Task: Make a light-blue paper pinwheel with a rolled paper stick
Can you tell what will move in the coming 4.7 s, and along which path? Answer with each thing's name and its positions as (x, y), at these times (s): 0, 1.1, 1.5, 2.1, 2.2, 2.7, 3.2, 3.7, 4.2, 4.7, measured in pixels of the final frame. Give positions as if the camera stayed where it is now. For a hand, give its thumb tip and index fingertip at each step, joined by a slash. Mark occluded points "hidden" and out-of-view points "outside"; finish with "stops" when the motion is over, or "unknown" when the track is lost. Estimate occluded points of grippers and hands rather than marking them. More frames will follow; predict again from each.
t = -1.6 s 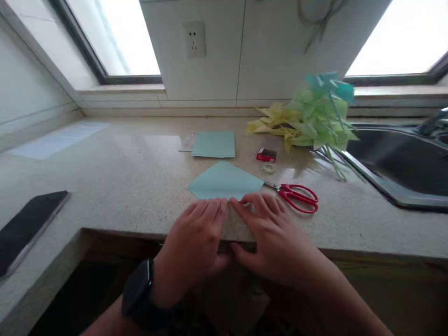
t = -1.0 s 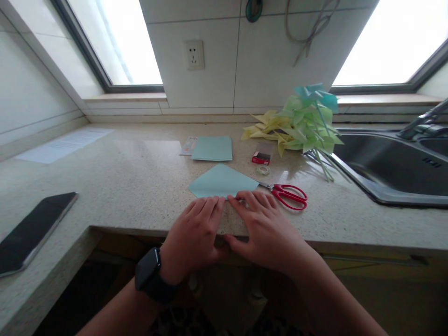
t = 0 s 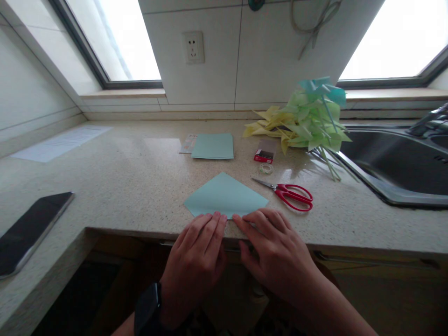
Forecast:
left hand: (220, 241)/(227, 219) (221, 241)/(228, 218) (220, 240)/(227, 215) (224, 241)/(228, 214) (224, 239)/(227, 213) (221, 241)/(227, 213) (221, 240)/(227, 216) (221, 241)/(226, 212) (223, 240)/(227, 210) (222, 239)/(227, 207)
right hand: (243, 239)/(233, 218) (244, 240)/(235, 212) (244, 240)/(235, 216) (244, 240)/(233, 213) (244, 239)/(234, 213) (244, 240)/(233, 210) (243, 240)/(235, 214) (241, 242)/(234, 209) (238, 240)/(233, 207) (237, 241)/(233, 203)

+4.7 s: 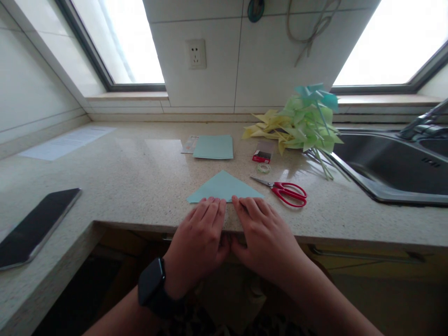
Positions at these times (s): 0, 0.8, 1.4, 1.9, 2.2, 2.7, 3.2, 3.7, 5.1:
light-blue paper for the stick: (224, 189) (223, 187) (225, 186) (224, 185) (225, 184) (225, 184) (226, 182) (226, 180) (226, 175)
left hand: (222, 233)/(227, 203) (221, 235)/(226, 201) (222, 235)/(226, 197) (228, 235)/(225, 194) (229, 229)/(225, 193) (224, 220)/(224, 190) (224, 216)/(225, 187) (225, 211)/(224, 184) (227, 196)/(227, 172)
right hand: (237, 234)/(233, 199) (232, 233)/(232, 196) (233, 232)/(233, 197) (233, 232)/(232, 195) (232, 229)/(232, 194) (229, 223)/(232, 193) (227, 217)/(233, 186) (225, 214)/(233, 183) (224, 195)/(230, 169)

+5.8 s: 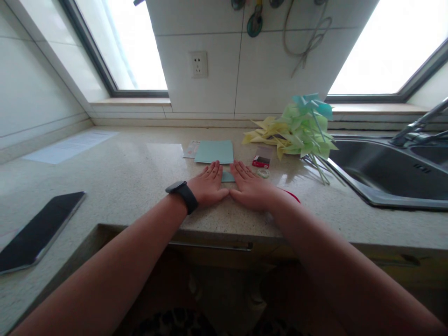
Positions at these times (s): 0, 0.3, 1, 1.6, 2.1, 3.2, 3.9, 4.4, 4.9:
light-blue paper for the stick: (227, 176) (226, 177) (225, 179) (225, 180) (228, 209) (230, 209) (230, 207) (230, 205) (229, 202)
left hand: (225, 190)/(227, 179) (224, 190)/(226, 179) (228, 204)/(222, 181) (222, 194)/(220, 187) (219, 227)/(223, 218) (224, 239)/(225, 210) (226, 238)/(223, 206) (224, 240)/(224, 200) (224, 239)/(224, 194)
right hand: (229, 190)/(230, 167) (234, 197)/(232, 178) (234, 203)/(233, 181) (233, 190)/(232, 182) (247, 219)/(242, 223) (246, 240)/(242, 212) (240, 238)/(240, 211) (236, 239)/(241, 203) (234, 240)/(240, 196)

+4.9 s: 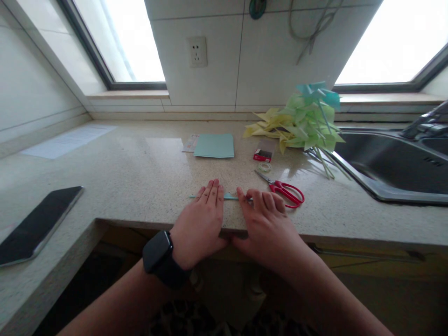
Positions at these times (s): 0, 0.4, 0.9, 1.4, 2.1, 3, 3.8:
light-blue paper for the stick: (229, 197) (228, 196) (227, 196) (230, 194) (229, 187) (236, 165) (235, 167)
left hand: (223, 234)/(224, 189) (227, 231)/(224, 186) (235, 238)/(225, 184) (231, 191)/(235, 189) (240, 175)/(237, 186) (239, 165)/(236, 172) (238, 165)/(233, 171)
right hand: (233, 235)/(240, 190) (229, 227)/(232, 187) (233, 194)/(235, 197) (241, 188)/(237, 192) (240, 166)/(239, 158) (232, 159)/(239, 167) (273, 157)/(280, 164)

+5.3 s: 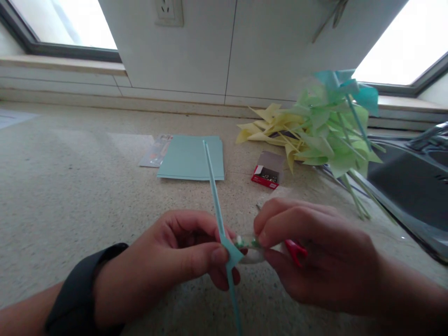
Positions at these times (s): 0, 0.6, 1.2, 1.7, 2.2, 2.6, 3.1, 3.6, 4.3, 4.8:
light-blue paper for the stick: (227, 248) (236, 276) (237, 285) (237, 287) (238, 291) (237, 287) (239, 293) (238, 292) (235, 301) (236, 329)
small clear tape roll: (249, 248) (251, 266) (252, 270) (251, 270) (253, 272) (254, 267) (254, 273) (254, 273) (253, 284) (253, 326)
left hand: (232, 253)/(237, 247) (243, 280)/(246, 279) (240, 293)/(239, 292) (241, 294)/(243, 289) (241, 300)/(248, 304) (240, 298)/(245, 293) (243, 307)/(249, 307) (239, 309)/(243, 302) (238, 317)/(239, 306) outside
right hand: (262, 253)/(266, 251) (263, 286)/(262, 291) (261, 287)/(249, 285) (264, 287)/(273, 287) (260, 285)/(270, 292) (256, 286)/(269, 277) (256, 290)/(262, 283) (260, 296)/(291, 297) (264, 269)/(257, 275) (269, 329)/(269, 333)

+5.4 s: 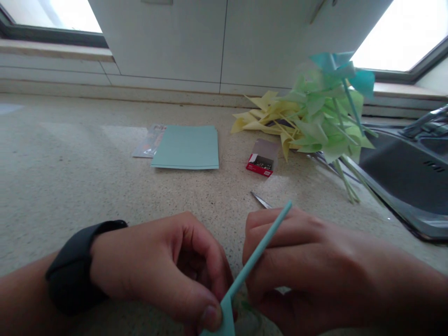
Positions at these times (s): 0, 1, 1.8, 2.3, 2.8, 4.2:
light-blue paper for the stick: (228, 305) (206, 236) (211, 208) (217, 213) stops
small clear tape roll: (246, 309) (236, 236) (247, 189) (239, 201) (233, 203) (232, 203)
left hand: outside/(219, 318) (207, 237)/(209, 235) (216, 207)/(220, 202) (222, 211)/(218, 221) (222, 207)/(220, 219) (223, 213)/(221, 222)
right hand: (254, 290)/(258, 309) (272, 202)/(276, 196) (257, 203)/(254, 193) (255, 223)/(234, 218) (248, 220)/(237, 220) (244, 220)/(228, 219)

